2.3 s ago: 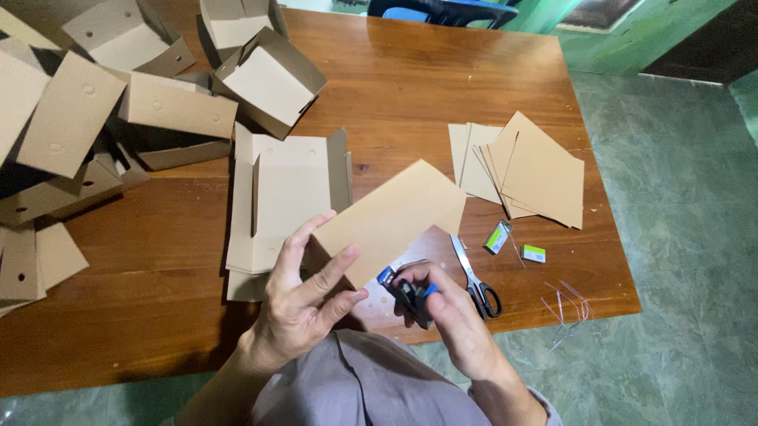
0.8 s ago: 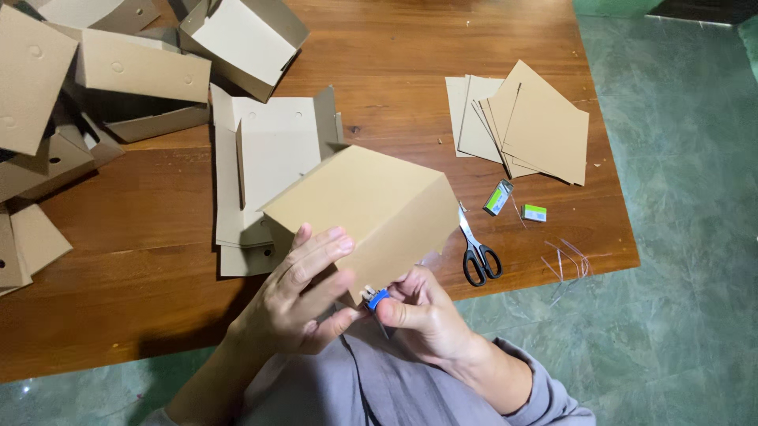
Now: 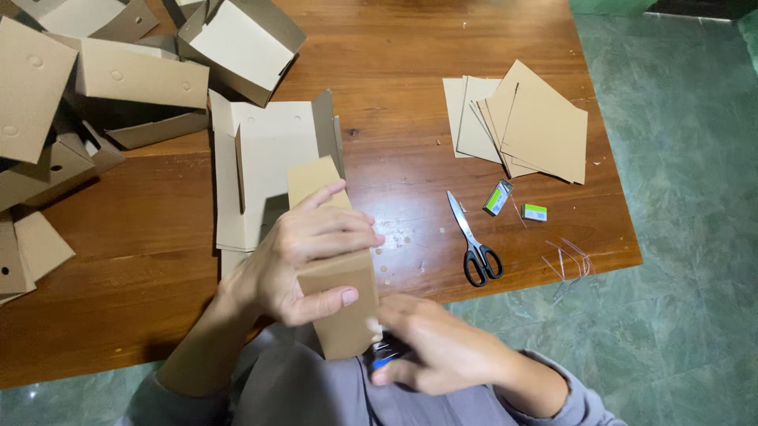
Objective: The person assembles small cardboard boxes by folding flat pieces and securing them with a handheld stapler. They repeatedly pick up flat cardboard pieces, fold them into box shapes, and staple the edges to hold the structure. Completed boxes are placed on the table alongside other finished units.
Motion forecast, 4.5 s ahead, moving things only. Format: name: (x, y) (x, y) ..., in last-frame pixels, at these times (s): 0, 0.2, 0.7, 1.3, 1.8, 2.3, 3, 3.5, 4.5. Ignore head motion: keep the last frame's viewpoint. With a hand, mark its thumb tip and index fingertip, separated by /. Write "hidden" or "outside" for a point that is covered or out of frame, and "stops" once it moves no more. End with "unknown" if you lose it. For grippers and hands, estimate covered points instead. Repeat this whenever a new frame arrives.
blue and black handheld stapler: (384, 353) (412, 308) (373, 320) (370, 302) (448, 209) (457, 189) (448, 202) (419, 245) (364, 288)
brown folding cardboard box: (332, 260) (327, 248) (327, 246) (339, 203) (340, 215) (352, 252) (362, 264) (344, 202) (361, 218)
left hand: (350, 296)/(378, 242) (344, 304)/(374, 259) (356, 305)/(382, 265) (303, 194)/(281, 137) (287, 190)/(273, 133) (264, 226)/(283, 185) (290, 243)/(316, 218) (327, 264)/(305, 221) (355, 325)/(331, 261)
right hand: (378, 380)/(369, 328) (404, 348)/(393, 287) (365, 344)/(357, 297) (355, 323)/(367, 293) (442, 228)/(439, 190) (425, 188)/(426, 190) (413, 214)/(419, 198) (430, 243)/(401, 223) (355, 299)/(344, 285)

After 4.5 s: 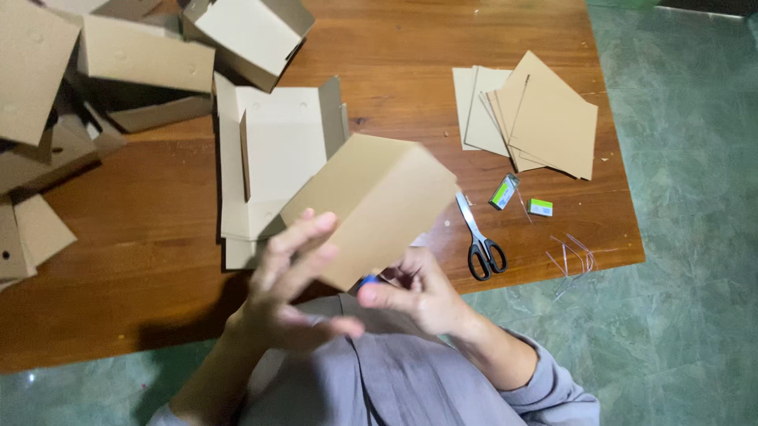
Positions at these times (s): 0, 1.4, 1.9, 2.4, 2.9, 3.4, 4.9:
blue and black handheld stapler: (372, 283) (388, 308) (395, 268) (378, 235) (374, 221) (387, 230) (422, 199)
brown folding cardboard box: (370, 211) (347, 257) (315, 264) (249, 228) (116, 213) (152, 217) (152, 217)
brown folding cardboard box with holes: (282, 148) (282, 148) (282, 148) (282, 148) (282, 148) (282, 148) (384, 180)
stack of unfolded cardboard box blanks: (243, 253) (243, 253) (243, 253) (243, 253) (243, 253) (243, 253) (350, 248)
left hand: (363, 323)/(341, 257) (372, 297)/(399, 267) (333, 273)/(355, 226) (245, 273)/(219, 240) (175, 253)/(136, 242) (252, 193)/(216, 164) (304, 218)/(306, 195)
right hand: (362, 295)/(351, 280) (379, 332)/(373, 288) (397, 295)/(380, 254) (338, 239)/(348, 245) (349, 216)/(349, 228) (361, 229)/(363, 237) (398, 196)/(396, 200)

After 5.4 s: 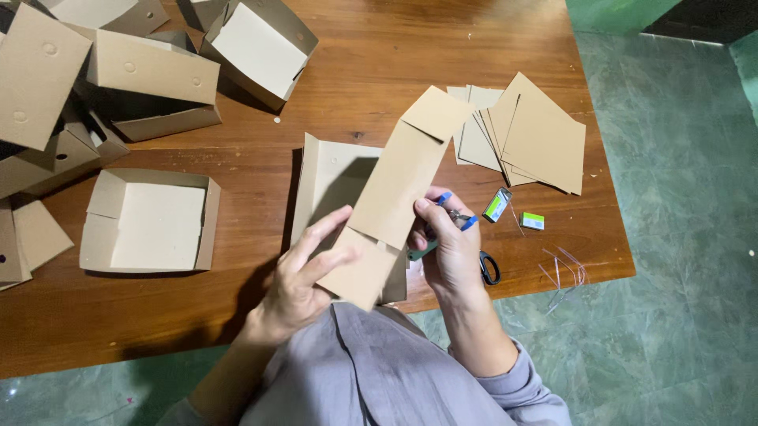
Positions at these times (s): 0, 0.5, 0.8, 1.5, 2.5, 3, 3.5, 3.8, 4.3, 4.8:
blue and black handheld stapler: (452, 218) (452, 236) (448, 247) (443, 257) (436, 259) (378, 281) (380, 301) (378, 289) (503, 220) (435, 268)
brown folding cardboard box with holes: (394, 195) (419, 198) (408, 216) (383, 224) (375, 224) (351, 210) (376, 214) (379, 205) (342, 252) (366, 232)
left hand: (347, 272)/(360, 244) (368, 302)/(366, 240) (352, 314)/(367, 253) (364, 308)/(314, 224) (361, 316)/(347, 261) (344, 295)/(330, 251) (364, 316)/(350, 274) (353, 314)/(303, 223) (249, 316)/(259, 225) (359, 291)/(346, 232)
right hand: (422, 202)/(417, 191) (415, 225)/(432, 190) (418, 238)/(412, 225) (411, 238)/(411, 248) (415, 236)/(405, 237) (393, 283)/(364, 265) (368, 286)/(345, 281) (400, 278)/(358, 269) (460, 224)/(467, 183) (395, 267)/(403, 235)

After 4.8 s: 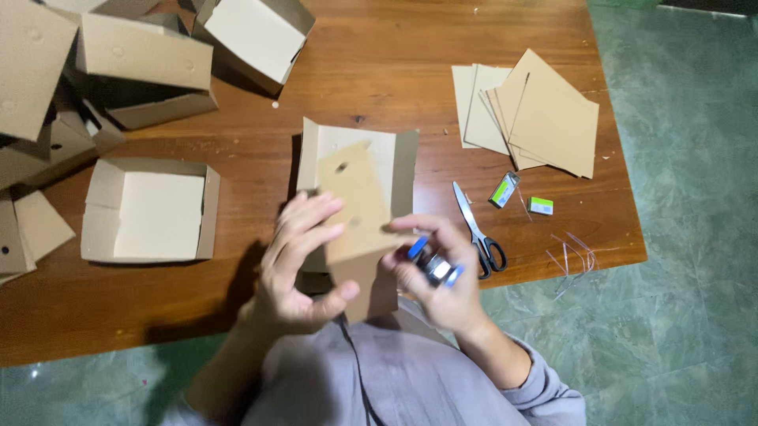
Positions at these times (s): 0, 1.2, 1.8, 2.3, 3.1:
blue and black handheld stapler: (434, 263) (383, 297) (378, 288) (346, 310) (410, 223)
brown folding cardboard box with holes: (358, 231) (355, 256) (354, 253) (367, 227) (350, 270)
left hand: (355, 289)/(340, 228) (371, 287)/(375, 272) (358, 287)/(374, 268) (322, 218)/(308, 166) (279, 233)/(304, 232)
right hand: (393, 262)/(401, 229) (374, 320)/(376, 272) (360, 303)/(379, 282) (345, 334)/(333, 288) (383, 234)/(394, 210)

